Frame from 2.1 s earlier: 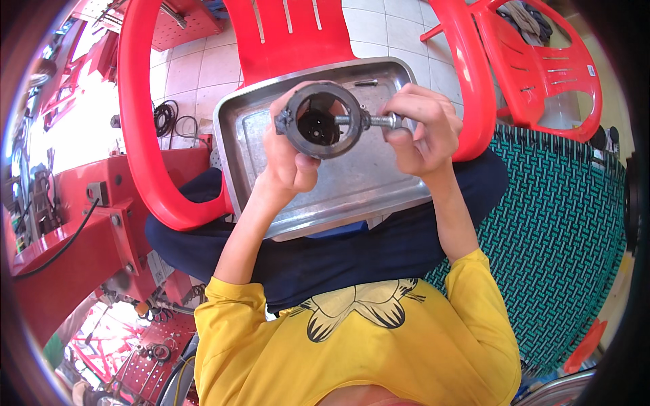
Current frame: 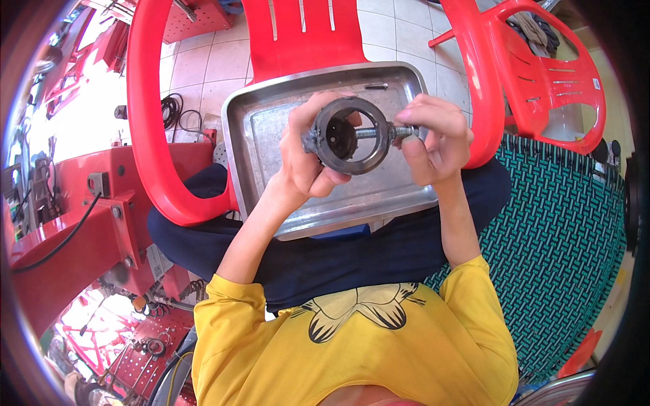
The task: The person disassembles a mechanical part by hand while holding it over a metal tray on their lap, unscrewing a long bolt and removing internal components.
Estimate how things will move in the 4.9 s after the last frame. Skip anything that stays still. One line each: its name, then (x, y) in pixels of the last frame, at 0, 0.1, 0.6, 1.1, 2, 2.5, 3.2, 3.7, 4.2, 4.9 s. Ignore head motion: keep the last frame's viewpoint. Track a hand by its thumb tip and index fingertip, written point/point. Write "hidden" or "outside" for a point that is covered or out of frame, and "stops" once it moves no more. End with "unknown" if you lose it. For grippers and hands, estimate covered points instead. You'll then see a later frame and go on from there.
dark metal cylindrical tool: (348, 135) (351, 141) (356, 157) (351, 160) (352, 181) (356, 182) (359, 178) (354, 172) (301, 98) (254, 86)
silver flange bolt: (389, 132) (390, 137) (389, 153) (385, 157) (384, 180) (385, 180) (388, 176) (384, 170) (321, 69) (224, 83)
left hand: (349, 184)/(330, 93) (351, 189)/(335, 98) (342, 231)/(343, 108) (336, 232)/(344, 115) (353, 179)/(351, 136) (352, 204)/(354, 136) (352, 201)/(357, 136) (348, 194)/(348, 131) (343, 123)/(270, 65) (307, 85)/(294, 77)
right hand: (396, 132)/(398, 118) (398, 130)/(396, 113) (390, 187)/(396, 131) (384, 185)/(392, 135) (382, 216)/(395, 158) (377, 203)/(395, 160) (385, 178)/(402, 157) (398, 178)/(406, 154) (377, 92)/(384, 83) (376, 92)/(389, 97)

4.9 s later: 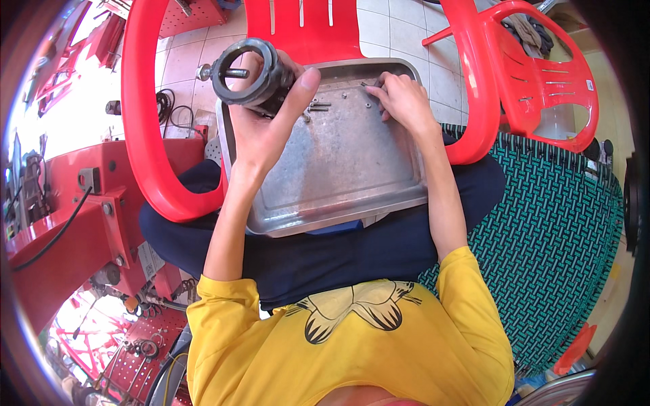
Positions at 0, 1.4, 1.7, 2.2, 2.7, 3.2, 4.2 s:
dark metal cylindrical tool: (254, 77) (301, 74) (286, 68) (296, 75) (312, 87) (303, 79) (300, 81)
silver flange bolt: (222, 73) (267, 83) (254, 78) (262, 85) (278, 95) (269, 87) (266, 89)
silver flange bolt: (372, 84) (373, 60) (358, 48) (371, 60) (389, 73) (381, 64) (377, 65)
left hand: (308, 77)/(294, 69) (316, 100)/(313, 64) (303, 98)/(300, 53) (317, 103)/(307, 60) (338, 124)/(326, 81) (327, 113)/(323, 78) (314, 119)/(309, 65)
right hand: (371, 89)/(384, 94) (374, 81)/(389, 54) (364, 59)/(371, 38) (372, 69)/(386, 57) (404, 66)/(401, 82) (383, 70)/(386, 74) (387, 59)/(385, 65)

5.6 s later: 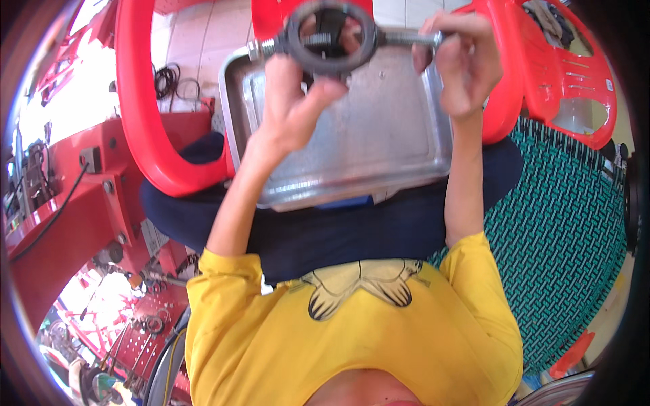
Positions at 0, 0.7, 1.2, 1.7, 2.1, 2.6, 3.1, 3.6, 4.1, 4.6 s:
dark metal cylindrical tool: (330, 39) (327, 40) (330, 46) (342, 58) (349, 66) (357, 69) (359, 71) (353, 66) (325, 58) (326, 59)
silver flange bolt: (288, 45) (280, 39) (285, 50) (300, 63) (309, 70) (318, 74) (321, 76) (315, 72) (284, 64) (284, 64)
silver flange bolt: (414, 39) (419, 37) (418, 50) (423, 60) (429, 67) (433, 65) (433, 69) (430, 63) (409, 57) (410, 59)
left hand: (338, 88)/(331, 21) (312, 103)/(280, 27) (349, 84)/(347, 43) (358, 106)/(341, 34) (367, 118)/(346, 40) (382, 120)/(348, 43) (383, 122)/(350, 45) (378, 115)/(346, 42) (323, 105)/(326, 29) (321, 102)/(327, 33)
right hand: (430, 33)/(428, 27) (439, 60)/(424, 44) (450, 70)/(416, 36) (422, 64)/(421, 53) (436, 63)/(425, 56) (447, 68)/(425, 57) (456, 73)/(429, 59) (435, 64)/(423, 57) (396, 63)/(420, 37) (399, 70)/(429, 40)

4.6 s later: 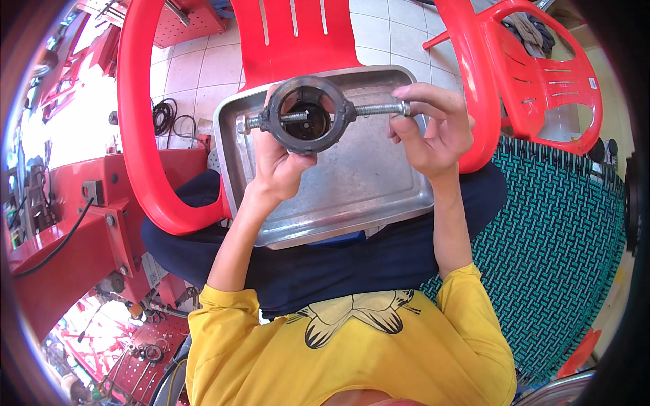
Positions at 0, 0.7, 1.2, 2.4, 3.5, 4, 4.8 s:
dark metal cylindrical tool: (308, 115) (318, 122) (315, 119) (327, 123) (327, 124) (332, 130) (326, 122)
silver flange bolt: (271, 121) (281, 125) (279, 123) (292, 127) (292, 126) (297, 132) (290, 124)
silver flange bolt: (384, 109) (392, 119) (389, 115) (396, 119) (396, 123) (399, 128) (394, 122)
left hand: (302, 162)/(311, 85) (326, 172)/(322, 96) (323, 169)/(319, 97) (339, 173)/(326, 94) (336, 179)/(329, 94) (347, 183)/(329, 93) (333, 169)/(325, 93)
right hand: (375, 119)/(401, 88) (380, 128)/(399, 100) (377, 124)/(401, 99) (392, 122)/(410, 104) (370, 137)/(395, 106) (375, 149)/(395, 113) (384, 124)/(395, 107)

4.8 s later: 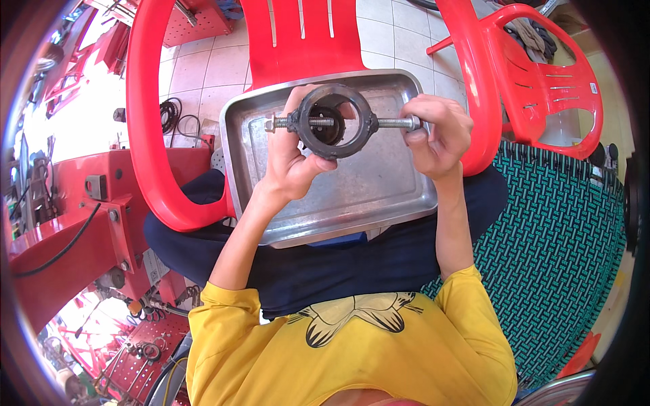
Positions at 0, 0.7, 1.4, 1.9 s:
dark metal cylindrical tool: (333, 122) (339, 125) (345, 129) (344, 128)
silver flange bolt: (299, 123) (305, 128) (311, 131) (311, 128)
left hand: (340, 167)/(332, 94) (349, 170)/(336, 95) (361, 178)/(340, 99) (359, 173)/(338, 96)

